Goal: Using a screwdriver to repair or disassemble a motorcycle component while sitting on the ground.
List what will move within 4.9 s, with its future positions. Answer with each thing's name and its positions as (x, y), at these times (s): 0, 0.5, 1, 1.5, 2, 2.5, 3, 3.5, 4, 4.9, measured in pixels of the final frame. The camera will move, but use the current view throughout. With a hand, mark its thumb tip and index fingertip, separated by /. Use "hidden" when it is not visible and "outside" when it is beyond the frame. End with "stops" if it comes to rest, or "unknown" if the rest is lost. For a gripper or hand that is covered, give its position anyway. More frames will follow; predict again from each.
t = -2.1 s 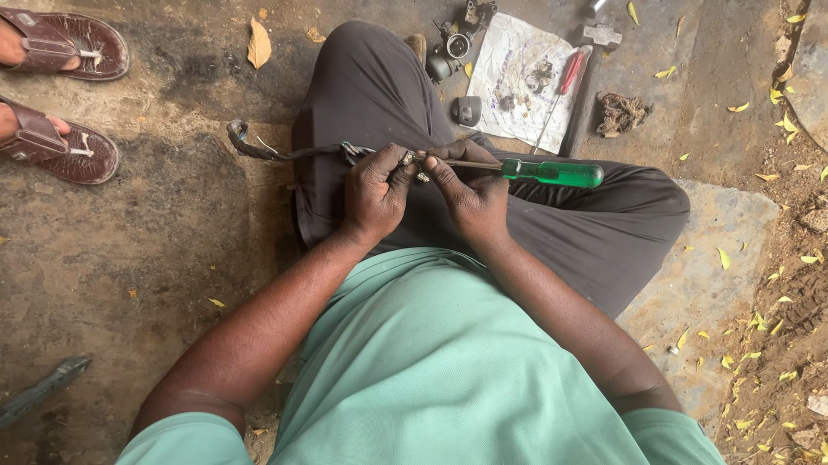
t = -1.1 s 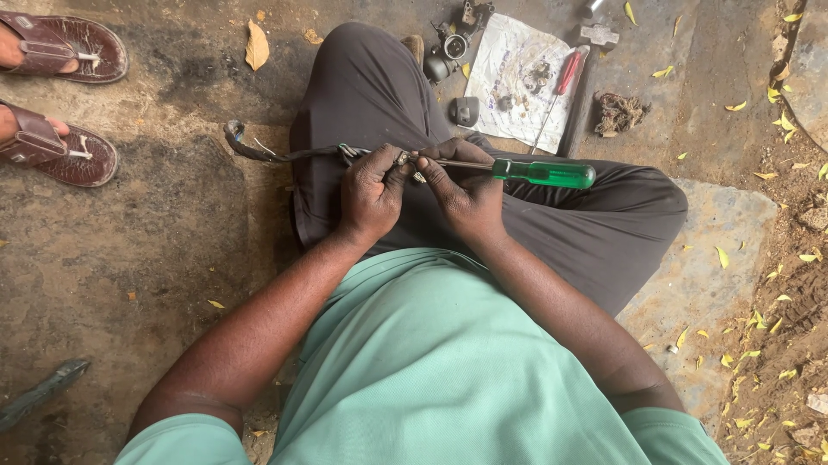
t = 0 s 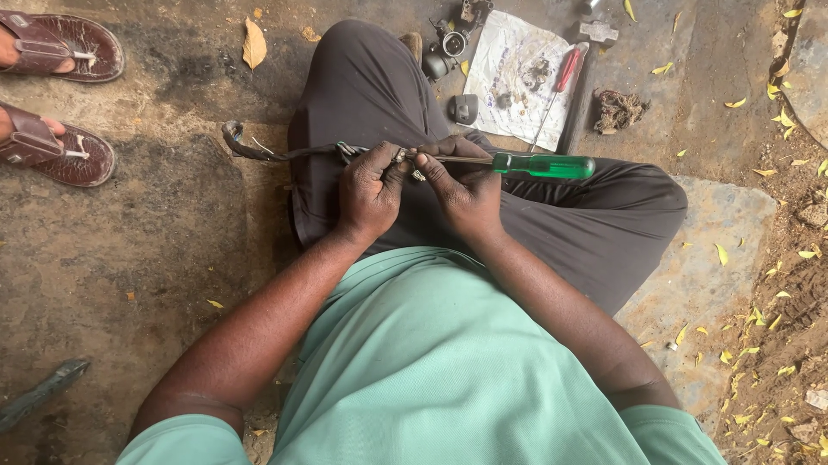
green-handled screwdriver: (511, 163) (515, 154) (514, 164) (522, 161) (578, 182) (583, 217) (576, 212) (569, 211) (570, 210) (520, 174)
motorcycle switch with black wiring harness: (347, 151) (347, 149) (347, 150) (346, 150) (350, 149) (384, 124) (388, 130) (394, 132) (395, 137) (346, 149)
left hand: (409, 158)/(406, 166) (409, 157)/(407, 164) (409, 159)/(406, 166) (411, 159)/(407, 165) (414, 156)/(416, 158) (396, 115)/(407, 119) (391, 138)/(409, 124) (401, 149)/(410, 110) (408, 154)/(413, 125) (419, 167)/(423, 164)
right hand: (421, 160)/(420, 155) (425, 154)/(424, 153) (424, 158)/(425, 154) (439, 147)/(438, 144) (508, 154)/(507, 148) (527, 182)/(523, 167) (511, 183)/(504, 171) (504, 184)/(497, 172) (501, 186)/(496, 175) (433, 172)/(433, 161)

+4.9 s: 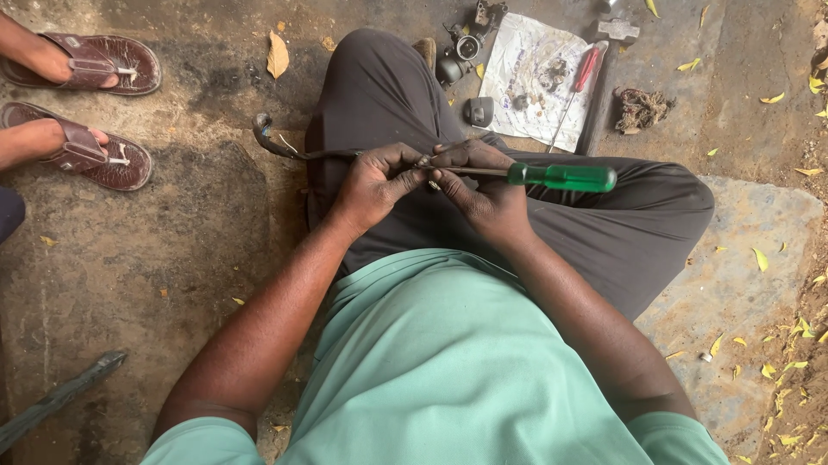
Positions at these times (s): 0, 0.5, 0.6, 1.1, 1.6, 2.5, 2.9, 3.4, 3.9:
left hand: (425, 170)/(429, 167) (427, 189)/(433, 187) (427, 192)/(432, 191) stops
right hand: (437, 174)/(437, 163) (443, 185)/(443, 179) (442, 187)/(444, 181) (440, 194)/(442, 186) (440, 190)/(442, 185) stops

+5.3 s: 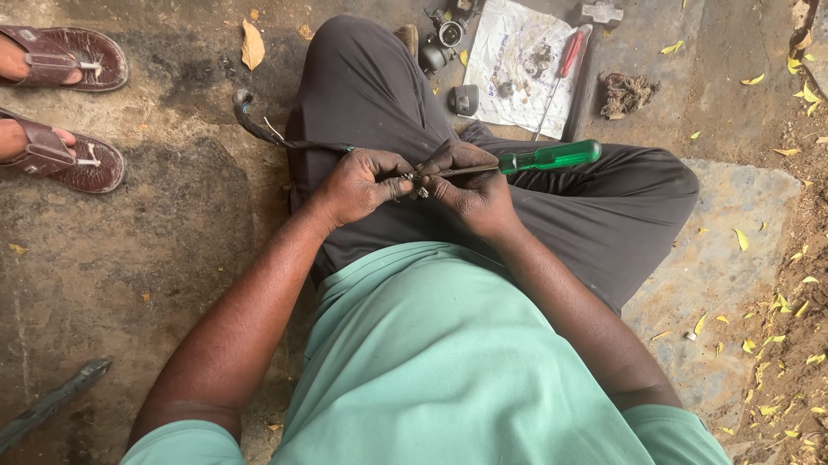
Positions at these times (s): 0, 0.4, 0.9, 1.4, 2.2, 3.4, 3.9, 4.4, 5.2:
green-handled screwdriver: (514, 163) (517, 185) (545, 223) (742, 87) outside hidden hidden hidden (510, 165)
motorcycle switch with black wiring harness: (348, 150) (336, 149) (406, 186) (407, 176) (403, 170) (342, 143) stops
left hand: (412, 187)/(415, 184) (407, 181)/(412, 172) (417, 182)/(417, 186) (408, 172)/(412, 176) (409, 164)/(412, 167) (422, 156)/(426, 150) (416, 150)/(419, 148) (418, 158)/(420, 152) (413, 175)/(415, 175)
right hand: (422, 185)/(429, 178) (435, 158)/(428, 150) (519, 112)/(582, 53) outside outside (442, 137)/(439, 124) unknown

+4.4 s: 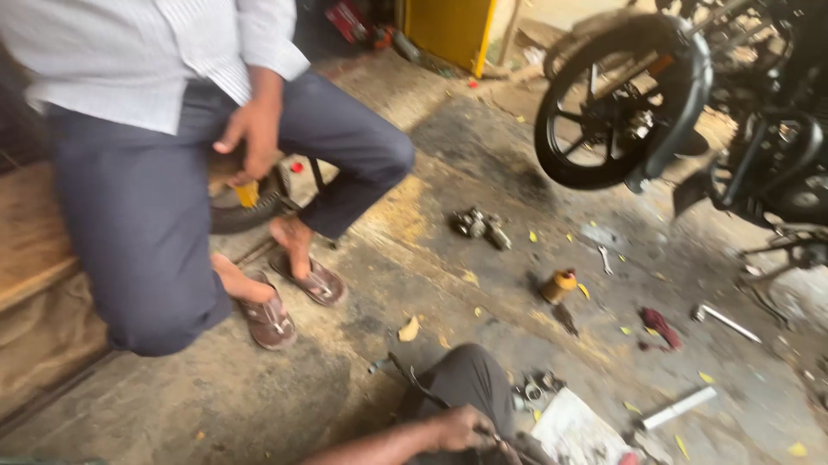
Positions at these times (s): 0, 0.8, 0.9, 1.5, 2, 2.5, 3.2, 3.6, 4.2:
motorcycle switch with black wiring harness: (440, 403) (457, 399) stops

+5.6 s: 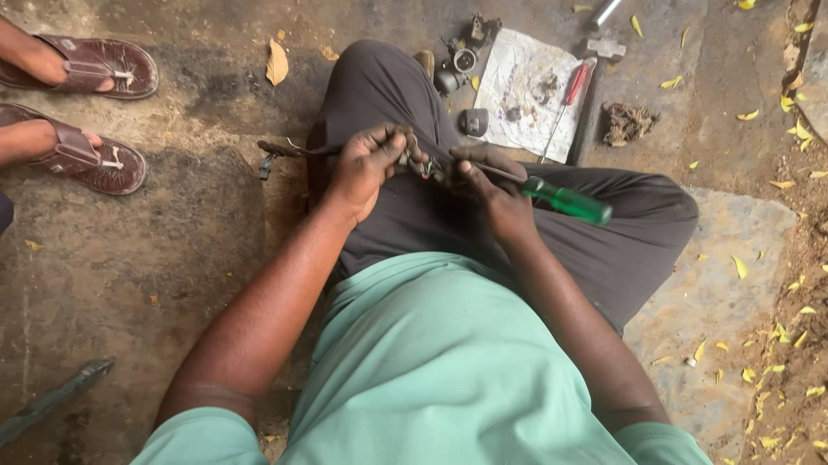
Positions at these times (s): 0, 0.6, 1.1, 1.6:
green-handled screwdriver: (537, 189) (509, 191) stops
right hand: (461, 167)/(453, 158) (442, 173)/(455, 151) (452, 181)/(463, 152) (450, 183)/(460, 160)

